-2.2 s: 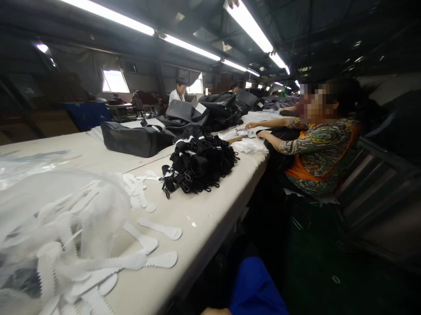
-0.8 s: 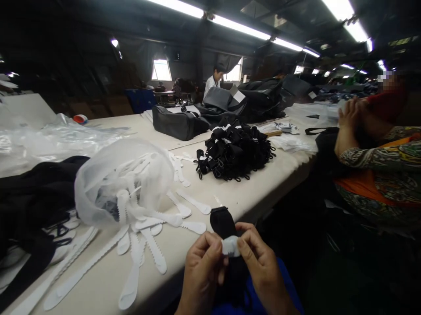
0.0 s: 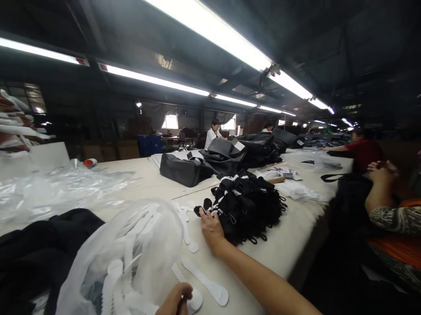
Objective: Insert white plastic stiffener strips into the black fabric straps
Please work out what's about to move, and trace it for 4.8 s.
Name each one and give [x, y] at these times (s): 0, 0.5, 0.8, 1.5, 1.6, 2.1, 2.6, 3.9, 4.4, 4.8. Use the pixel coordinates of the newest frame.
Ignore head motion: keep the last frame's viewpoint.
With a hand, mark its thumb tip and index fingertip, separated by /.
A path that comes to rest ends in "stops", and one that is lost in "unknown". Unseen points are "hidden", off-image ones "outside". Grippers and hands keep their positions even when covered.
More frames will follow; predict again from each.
folded black strap with white band: [208, 214] [216, 228] stops
white plastic strip: [186, 209] [186, 209] [186, 214] [196, 240] [196, 240] [183, 300] [182, 273] hidden hidden hidden
right hand: [206, 221]/[203, 217] [192, 208]/[193, 207] [184, 210]/[192, 205] [197, 220]/[192, 212] [194, 222]/[191, 213] [180, 296]/[176, 287] [186, 303]/[181, 286] [281, 290]/[221, 215] outside outside

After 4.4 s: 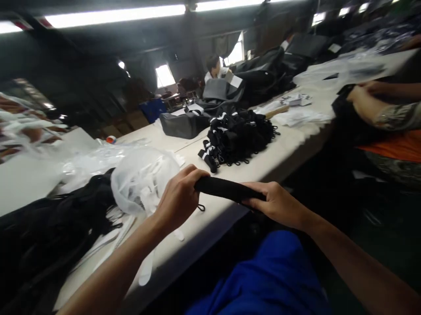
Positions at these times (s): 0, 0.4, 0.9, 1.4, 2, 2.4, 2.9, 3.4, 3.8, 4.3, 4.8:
long black strap with clips: [227, 189] [230, 197] [213, 187] [207, 181] [225, 162] [209, 183] [205, 177] [208, 191] [206, 190] [194, 187] [211, 189]
left hand: [192, 184]/[209, 177] [207, 189]/[220, 180] [198, 180]/[213, 169] [186, 179]/[200, 165] [212, 189]/[216, 187] [207, 164]/[217, 172] [197, 153]/[207, 151] [196, 150]/[204, 148] [194, 152]/[193, 146] [180, 148]/[186, 149] [219, 228]/[232, 237]
right hand: [242, 203]/[231, 184] [242, 221]/[239, 186] [213, 220]/[217, 186] [216, 206]/[214, 201] [232, 167]/[218, 149] [200, 169]/[199, 150] [205, 191]/[221, 154] [214, 209]/[212, 198] [224, 213]/[206, 217] [213, 216]/[202, 226] unknown

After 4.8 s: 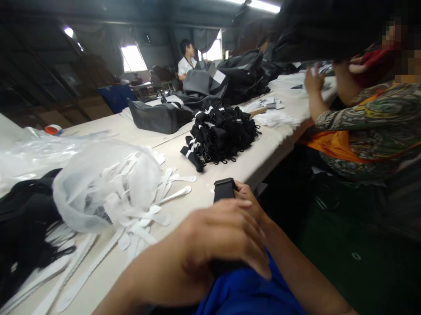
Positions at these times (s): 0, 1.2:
long black strap with clips: [224, 199] [199, 233]
left hand: [253, 260]/[264, 266] [206, 255]/[213, 247]

